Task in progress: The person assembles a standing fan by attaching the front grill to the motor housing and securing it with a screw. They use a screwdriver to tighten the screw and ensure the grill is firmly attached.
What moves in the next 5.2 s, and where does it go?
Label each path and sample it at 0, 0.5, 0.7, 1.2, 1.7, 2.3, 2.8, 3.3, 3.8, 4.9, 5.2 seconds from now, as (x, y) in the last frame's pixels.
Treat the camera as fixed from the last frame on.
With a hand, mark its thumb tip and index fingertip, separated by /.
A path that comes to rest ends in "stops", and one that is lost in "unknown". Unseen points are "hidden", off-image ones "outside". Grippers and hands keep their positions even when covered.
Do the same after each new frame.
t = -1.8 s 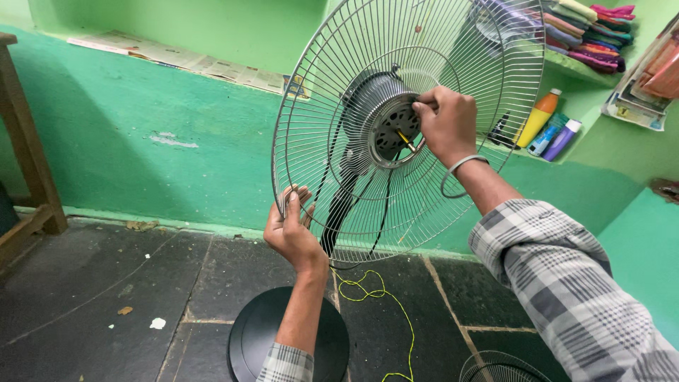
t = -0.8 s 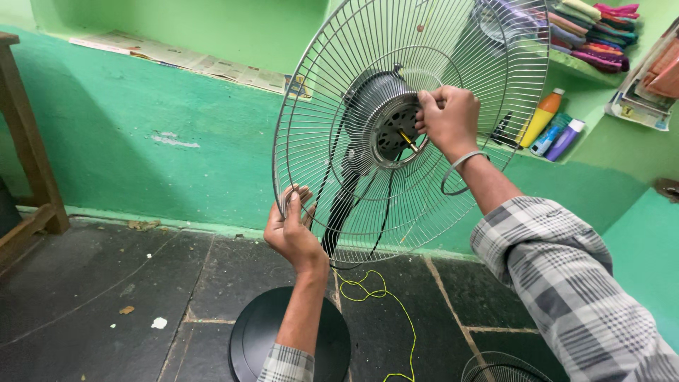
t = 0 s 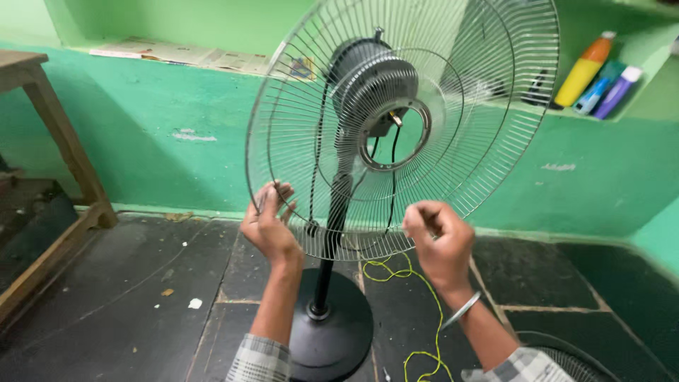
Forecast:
silver wire fan grill: (396, 129) (392, 138) (387, 147) (357, 201) (330, 205) (373, 170) (396, 139) (397, 139) (396, 147) (402, 149) (403, 148)
small dark screw: hidden hidden hidden hidden hidden hidden hidden (401, 295) (438, 275) (409, 296) (408, 296)
left hand: (269, 191)/(274, 183) (274, 202)/(282, 194) (278, 200)/(284, 193) (264, 216)/(276, 200) (232, 224)/(253, 203) (283, 194)/(287, 185) (277, 198)/(280, 189) (269, 198)/(274, 189) (271, 203)/(277, 195) (290, 221)/(312, 216) (297, 228)/(315, 221)
right hand: (413, 211)/(411, 214) (371, 328)/(377, 326) (383, 349)/(385, 347) outside outside outside (322, 342)/(324, 339) (406, 304)/(404, 295) (445, 286)/(441, 269) (414, 304)/(412, 293) (413, 304)/(413, 291)

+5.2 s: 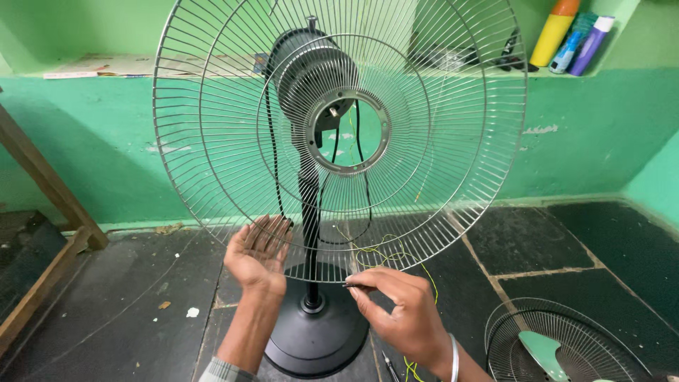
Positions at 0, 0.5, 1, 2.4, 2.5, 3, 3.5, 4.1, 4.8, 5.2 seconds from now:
silver wire fan grill: (346, 129) (328, 116) (324, 98) (314, 100) (313, 99) (310, 100) (307, 100) stops
small dark screw: (348, 284) (347, 285) (336, 240) (323, 55) (321, 54) (318, 56) (318, 56) hidden hidden hidden
left hand: (244, 227)/(265, 217) (237, 228)/(256, 214) (233, 217)/(251, 204) (221, 214)/(237, 200) (221, 213)/(236, 200) (214, 212)/(230, 198) (214, 210)/(227, 197) (215, 209)/(227, 196) (212, 207)/(225, 194) (212, 206)/(223, 192)
right hand: (354, 293)/(353, 279) (352, 296)/(354, 277) (342, 248)/(341, 235) (327, 59)/(327, 51) (325, 60)/(327, 52) (321, 64)/(324, 57) (321, 62)/(327, 57) (317, 56)/(335, 60) (321, 53)/(341, 61) (321, 52)/(337, 59)

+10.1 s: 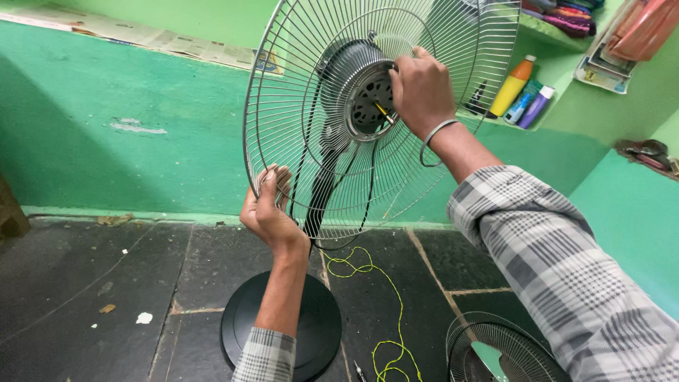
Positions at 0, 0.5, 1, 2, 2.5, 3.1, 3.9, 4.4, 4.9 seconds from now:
silver wire fan grill: (378, 101) (376, 100) (380, 98) (392, 107) (377, 136) stops
small dark screw: hidden hidden hidden hidden hidden hidden hidden (366, 318) (383, 317)
left hand: (268, 175)/(274, 164) (266, 173)/(272, 164) (264, 174)/(272, 164) (267, 198)/(252, 192) (304, 267)/(306, 269) (324, 313)/(316, 303) (306, 334)/(301, 323) (367, 321)/(359, 320) (391, 313)/(385, 314)
right hand: (390, 70)/(399, 71) (391, 70)/(402, 69) (396, 66)/(401, 73) (427, 282)/(422, 267) (393, 307)/(385, 297) outside outside (367, 323)/(363, 316) (385, 324)/(382, 316)

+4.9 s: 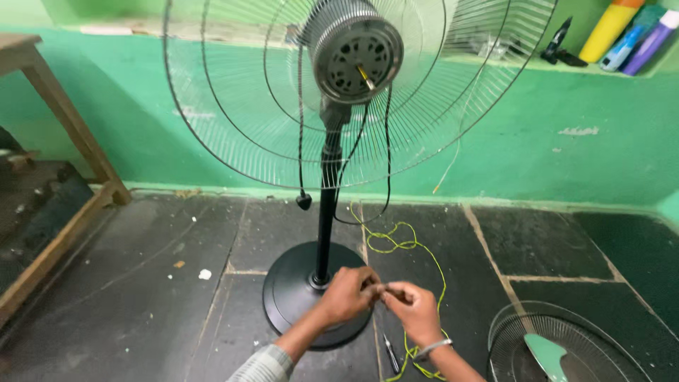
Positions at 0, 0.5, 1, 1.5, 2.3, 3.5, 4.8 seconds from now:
silver wire fan grill: (358, 59) (358, 59) (358, 59) (358, 59) (358, 59) (358, 59) (346, 68)
small dark screw: (381, 289) (387, 272) (389, 274) (391, 274) (387, 270) (396, 256) (360, 292)
left hand: (381, 286)/(377, 287) (381, 266)/(381, 268) (384, 271)/(383, 270) (387, 273)/(384, 271) (381, 268)/(377, 265) (303, 209)/(296, 201) (227, 152)/(250, 161)
right hand: (387, 296)/(386, 288) (397, 276)/(390, 273) (398, 274)/(388, 280) (399, 276)/(392, 285) (394, 275)/(385, 275) (408, 258)/(396, 260) (364, 293)/(361, 294)

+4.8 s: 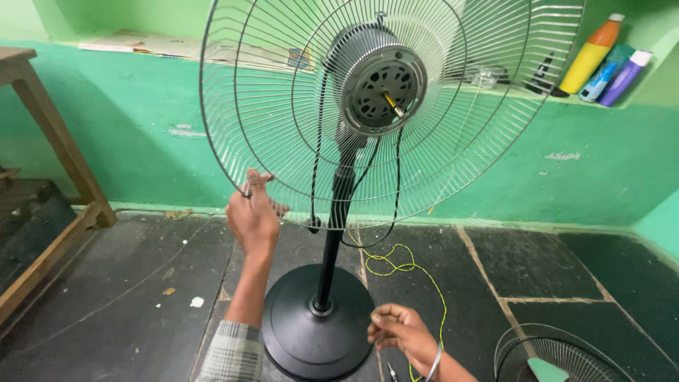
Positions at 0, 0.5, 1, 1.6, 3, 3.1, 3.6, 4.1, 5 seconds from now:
small dark screw: (372, 316) (375, 321) (383, 319) (393, 300) (391, 89) (387, 90) (384, 96) (378, 101) (342, 98)
left hand: (253, 168)/(269, 177) (244, 157)/(269, 161) (245, 150)/(274, 161) (245, 169)/(273, 166) (240, 168)/(279, 159) (242, 168)/(280, 158) (245, 163)/(270, 161) (239, 165)/(259, 163) (243, 170)/(250, 161)
right hand: (377, 317)/(373, 318) (378, 321)/(375, 323) (385, 319)/(382, 320) (394, 303)/(394, 298) (394, 93)/(399, 82) (391, 95)/(395, 86) (390, 100)/(393, 91) (380, 108)/(387, 95) (346, 101)/(346, 91)

